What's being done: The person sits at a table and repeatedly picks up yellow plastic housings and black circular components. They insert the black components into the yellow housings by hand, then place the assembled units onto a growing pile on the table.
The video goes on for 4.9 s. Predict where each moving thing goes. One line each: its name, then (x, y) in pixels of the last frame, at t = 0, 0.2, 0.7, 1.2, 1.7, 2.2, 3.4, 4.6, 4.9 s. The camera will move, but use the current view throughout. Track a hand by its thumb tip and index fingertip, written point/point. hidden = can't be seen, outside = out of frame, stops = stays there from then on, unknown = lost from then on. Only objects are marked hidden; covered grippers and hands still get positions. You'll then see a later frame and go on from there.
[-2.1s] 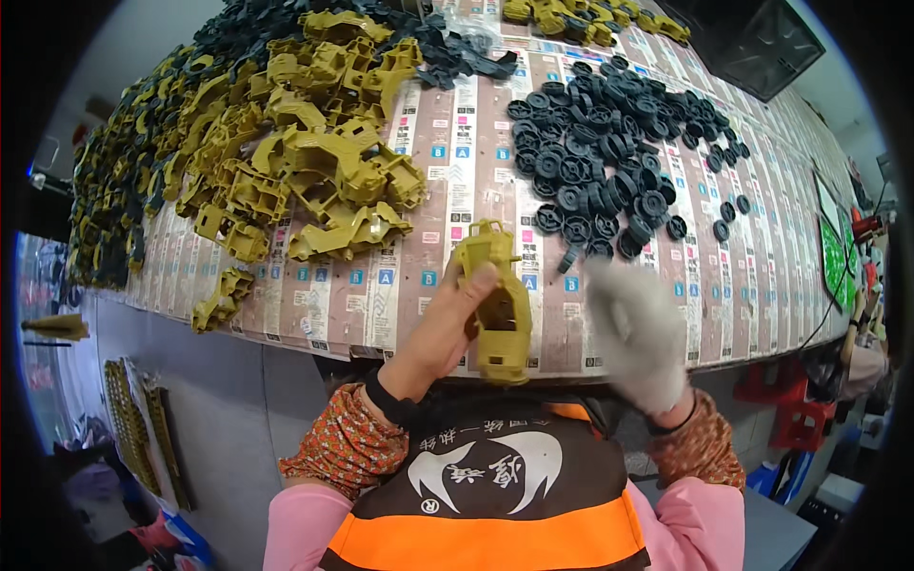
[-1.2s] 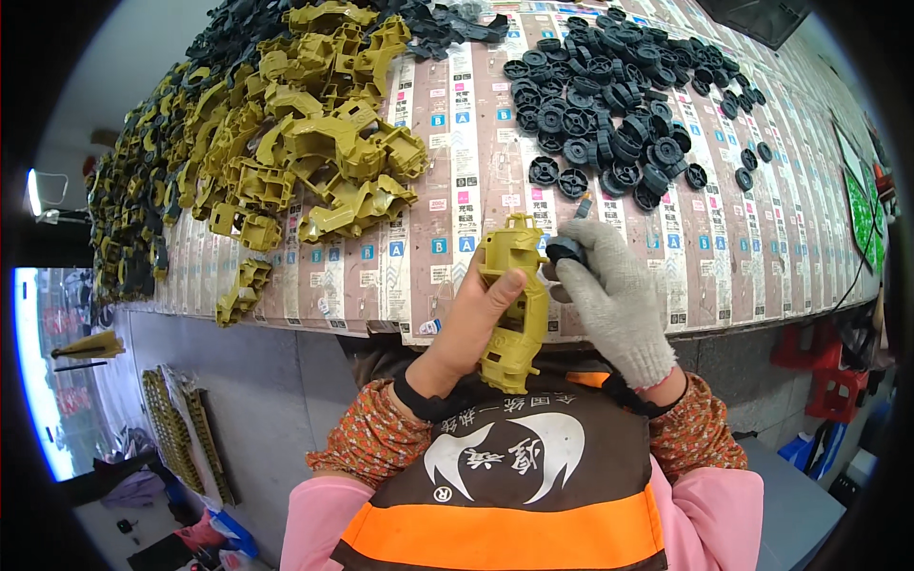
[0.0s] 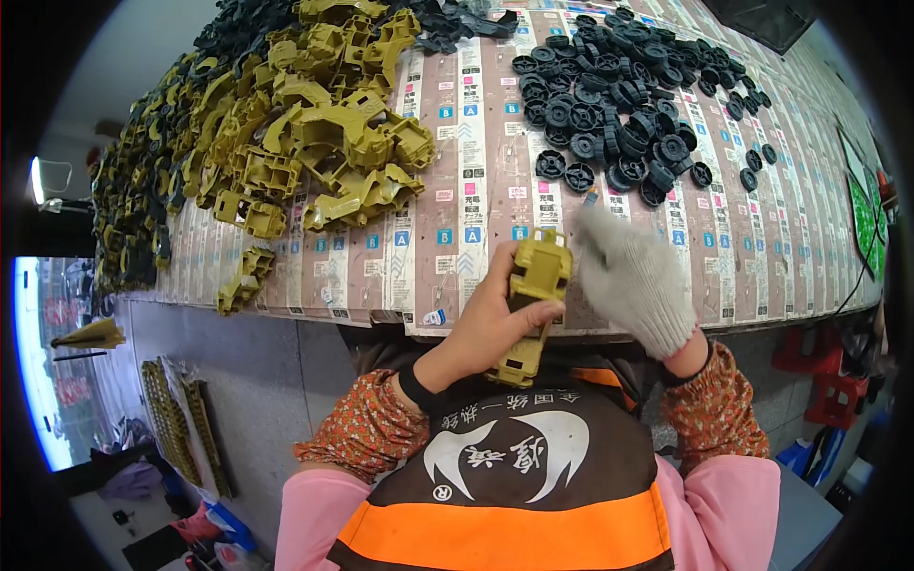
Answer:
yellow plastic housing: (531, 303) (506, 289) (496, 280) (475, 273) (471, 266) (514, 280) (497, 273) (523, 301) (528, 304)
black plastic wheel: (535, 239) (530, 238) (512, 228) (474, 215) (466, 205) hidden hidden hidden (503, 252)
black plastic wheel: (578, 177) (578, 177) (578, 177) (545, 237) (525, 298) hidden hidden hidden hidden
black plastic wheel: hidden hidden hidden (611, 204) (611, 204) (611, 204) (614, 204) (566, 247) (563, 259)
left hand: (555, 304)/(528, 245) (516, 253)/(503, 231) (492, 236)/(494, 226) (461, 232)/(472, 225) (474, 238)/(447, 211) (546, 303)/(489, 231) (494, 236)/(505, 227) (538, 274)/(508, 217) (549, 283)/(514, 216)
right hand: (590, 253)/(588, 231) (613, 218)/(596, 196) (604, 175)/(612, 171) (553, 241)/(556, 225) (538, 316)/(533, 279) (551, 342)/(537, 312) (620, 211)/(624, 196) (575, 254)/(564, 228) (573, 258)/(564, 241)

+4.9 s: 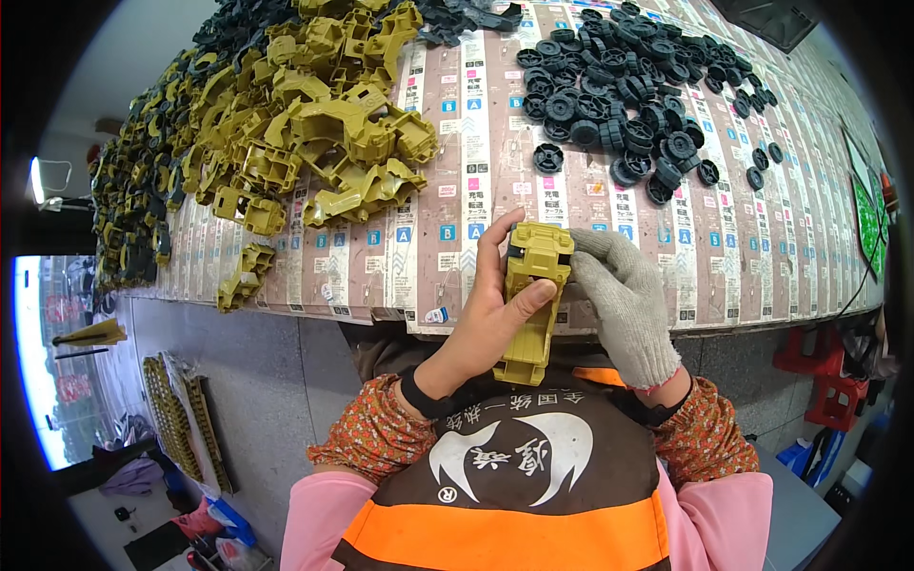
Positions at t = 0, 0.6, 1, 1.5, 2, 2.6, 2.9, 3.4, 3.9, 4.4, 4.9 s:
yellow plastic housing: (531, 303) (527, 294) (539, 290) (510, 293) (460, 276) (456, 263) (456, 258) (457, 225) outside outside hidden
yellow plastic housing: (408, 136) (408, 136) (408, 136) (408, 136) (408, 136) (408, 136) (408, 136) (408, 136) (408, 136) (408, 136) (441, 110)
black plastic wheel: (506, 250) (502, 244) (519, 263) (488, 224) (453, 220) (411, 217) (431, 242) (420, 219) hidden hidden hidden
black plastic wheel: (567, 257) (561, 253) (551, 240) (538, 224) (465, 200) (458, 188) (478, 201) (459, 158) hidden hidden hidden
black plastic wheel: (548, 157) (548, 157) (548, 157) (548, 157) (548, 193) (526, 283) hidden hidden hidden hidden hidden
left hand: (553, 282)/(517, 212) (550, 281)/(507, 213) (562, 313)/(522, 221) (534, 259)/(494, 190) (450, 225)/(456, 205) (468, 224)/(415, 181) (500, 247)/(400, 183) (509, 234)/(408, 176) (396, 211)/(386, 183) (400, 223)/(393, 201) (410, 228)/(408, 202)
right hand: (577, 256)/(568, 239) (569, 264)/(566, 249) (588, 279)/(578, 262) (577, 168)/(570, 159) (560, 206)/(560, 189) (537, 299)/(534, 263) (549, 313)/(531, 279) (512, 318)/(524, 240) outside (434, 112)/(439, 81) (470, 130)/(487, 106)

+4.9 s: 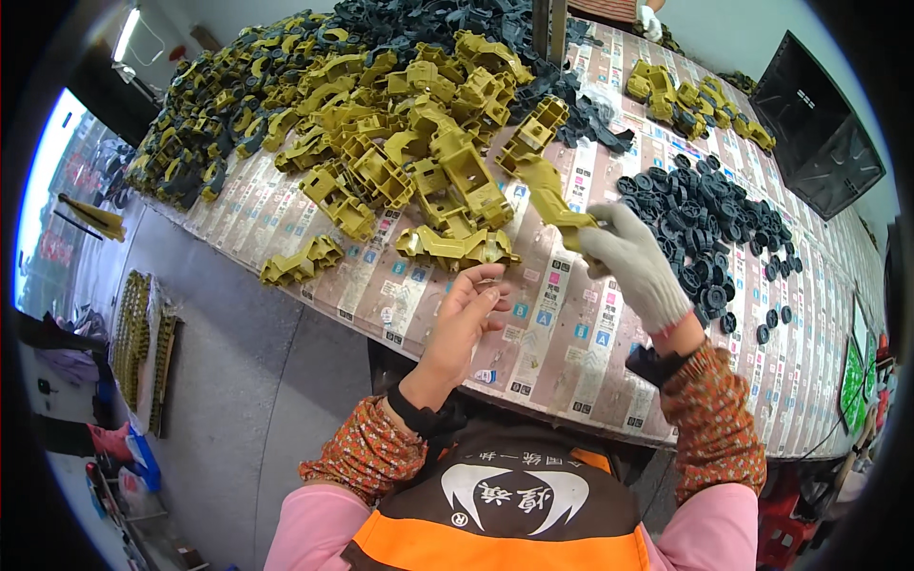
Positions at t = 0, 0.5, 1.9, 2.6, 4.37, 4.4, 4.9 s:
yellow plastic housing: (557, 207) (562, 338) (578, 373) (584, 374) (558, 301) (557, 301) (543, 302)
black plastic wheel: hidden (674, 308) (624, 346) hidden (563, 236) (563, 237) (554, 239)
black plastic wheel: hidden hidden hidden hidden (604, 344) (600, 344) (581, 340)
left hand: (495, 293)/(495, 269) (562, 303)/(570, 293) (597, 373)/(580, 334) (598, 382)/(576, 344) (549, 271)/(560, 266) (550, 273)/(558, 265) (553, 283)/(541, 261)
right hand: (577, 236)/(589, 218) (640, 388)/(654, 357) (620, 356)/(622, 330) (621, 367)/(627, 339) (620, 352)/(603, 322) (616, 353)/(600, 323) (600, 346)/(581, 320)

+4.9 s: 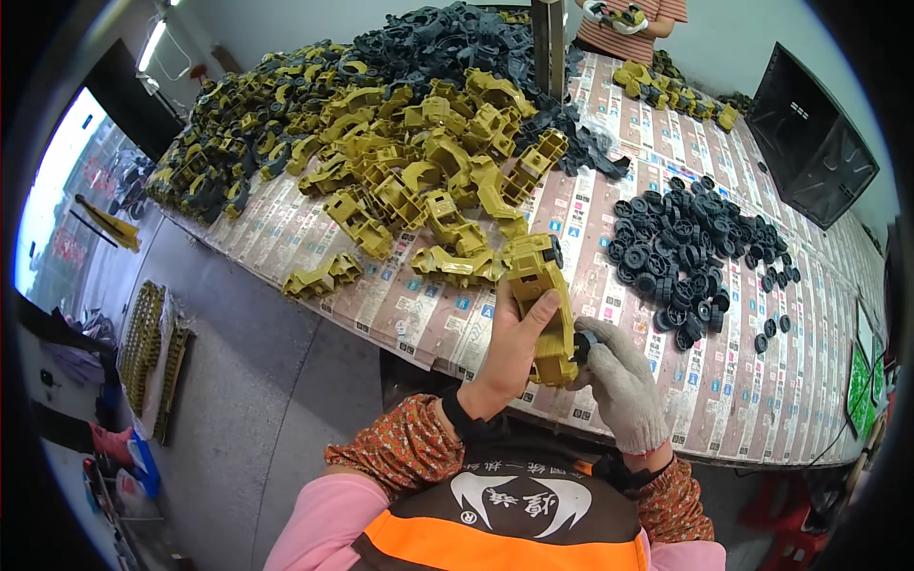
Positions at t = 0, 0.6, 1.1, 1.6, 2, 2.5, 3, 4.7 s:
yellow plastic housing: (546, 310) (558, 302) (585, 322) (564, 386) (589, 328) (539, 347) (570, 359) (578, 377)
black plastic wheel: (554, 253) hidden hidden hidden hidden hidden hidden (569, 347)
black plastic wheel: (770, 327) hidden hidden hidden hidden hidden (759, 324) (622, 348)
left hand: (554, 292)/(544, 274) (573, 326)/(548, 286) (588, 351)/(573, 306) (584, 384)/(591, 351) (576, 330)/(572, 285) (540, 322)/(549, 318) (579, 341)/(579, 324) (596, 380)/(582, 319)
right hand: (598, 350)/(581, 329) (572, 372)/(570, 334) (548, 384)/(553, 363) (598, 378)/(588, 336) (612, 362)/(618, 334) (754, 333)/(758, 322) (757, 326)/(766, 329) (609, 362)/(615, 339)

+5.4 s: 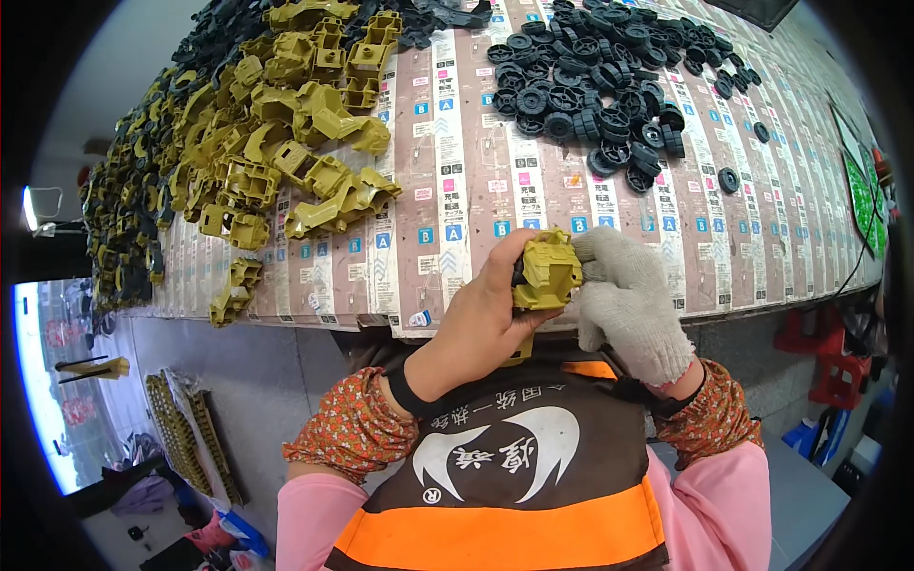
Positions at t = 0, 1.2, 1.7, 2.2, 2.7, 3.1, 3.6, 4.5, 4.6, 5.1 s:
yellow plastic housing: (543, 283) (465, 244) (463, 247) (501, 271) (487, 119) (528, 14) outside outside outside hidden
yellow plastic housing: (340, 118) (340, 118) (340, 118) (340, 118) (340, 118) (340, 118) (340, 118) (387, 196) (409, 225) (470, 279)
black plastic wheel: (518, 271) hidden hidden hidden (424, 84) outside hidden hidden hidden hidden
black plastic wheel: hidden (441, 182) (451, 188) (497, 211) hidden hidden hidden hidden hidden hidden
black plastic wheel: hidden (522, 262) (517, 287) hidden hidden hidden hidden hidden hidden hidden
black plastic wheel: hidden hidden hidden hidden hidden hidden hidden (613, 123) (610, 126) (574, 228)
left hand: (552, 312)/(528, 229) (432, 209)/(432, 194) (465, 230)/(389, 187) (520, 285)/(412, 230) (467, 187)/(425, 124) (412, 181)/(403, 140) (333, 144)/(294, 130) (362, 167)/(393, 139) (397, 204)/(414, 173) (471, 261)/(475, 229)
right hand: (585, 292)/(567, 269) (532, 278)/(526, 261) (537, 308)/(520, 279) (527, 314)/(512, 275) (501, 170)/(507, 166) (509, 10)/(507, 32) (476, 0)/outside (619, 132)/(613, 109) (618, 136)/(610, 116) (586, 220)/(579, 205)

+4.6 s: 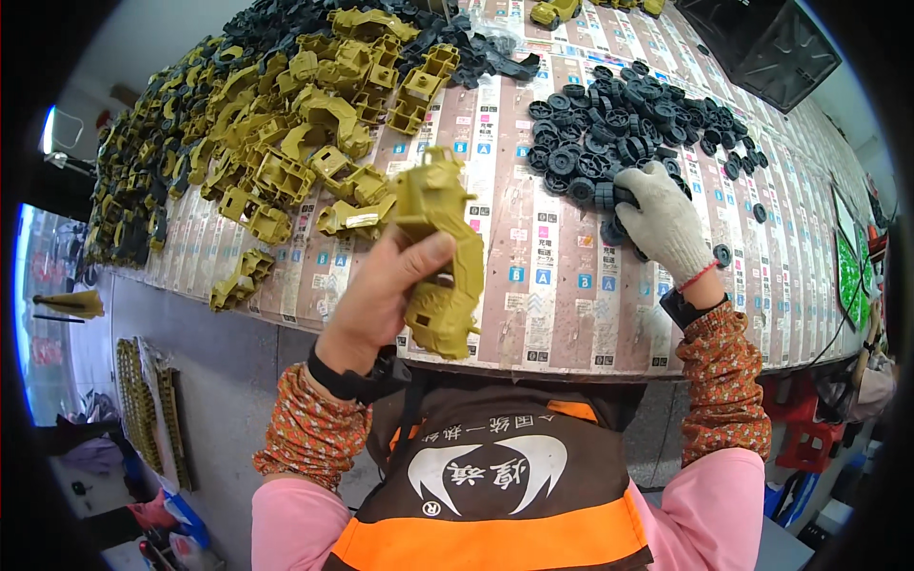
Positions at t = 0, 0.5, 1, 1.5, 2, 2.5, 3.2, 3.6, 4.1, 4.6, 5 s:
yellow plastic housing: (443, 257) (481, 314) (482, 321) (491, 335) (502, 339) (510, 341) (491, 325) (475, 311) (475, 301) (541, 340) (531, 335)
black plastic wheel: (626, 196) (580, 283) (586, 266) (552, 285) (541, 290) (529, 284) (511, 276) (483, 257) (483, 251) (542, 289) hidden
black plastic wheel: hidden hidden hidden hidden hidden (562, 286) (562, 289) (533, 327) (528, 340) hidden hidden
left hand: (442, 236)/(454, 210) (489, 299)/(492, 270) (470, 282)/(492, 277) (494, 305)/(498, 281) (524, 330)/(499, 282) (536, 353)/(509, 300) (508, 299)/(497, 271) (477, 272)/(481, 264) (496, 281)/(464, 245) (554, 368)/(515, 301) (548, 349)/(538, 266)
right hand: (630, 206)/(626, 187) (593, 278)/(588, 263) (603, 280)/(598, 244) (567, 290)/(563, 275) (549, 302)/(549, 276) (551, 333)/(544, 306) (580, 300)/(572, 267) (544, 336)/(534, 309) (537, 355)/(526, 325) (538, 390)/(516, 355) (573, 334)/(576, 263)

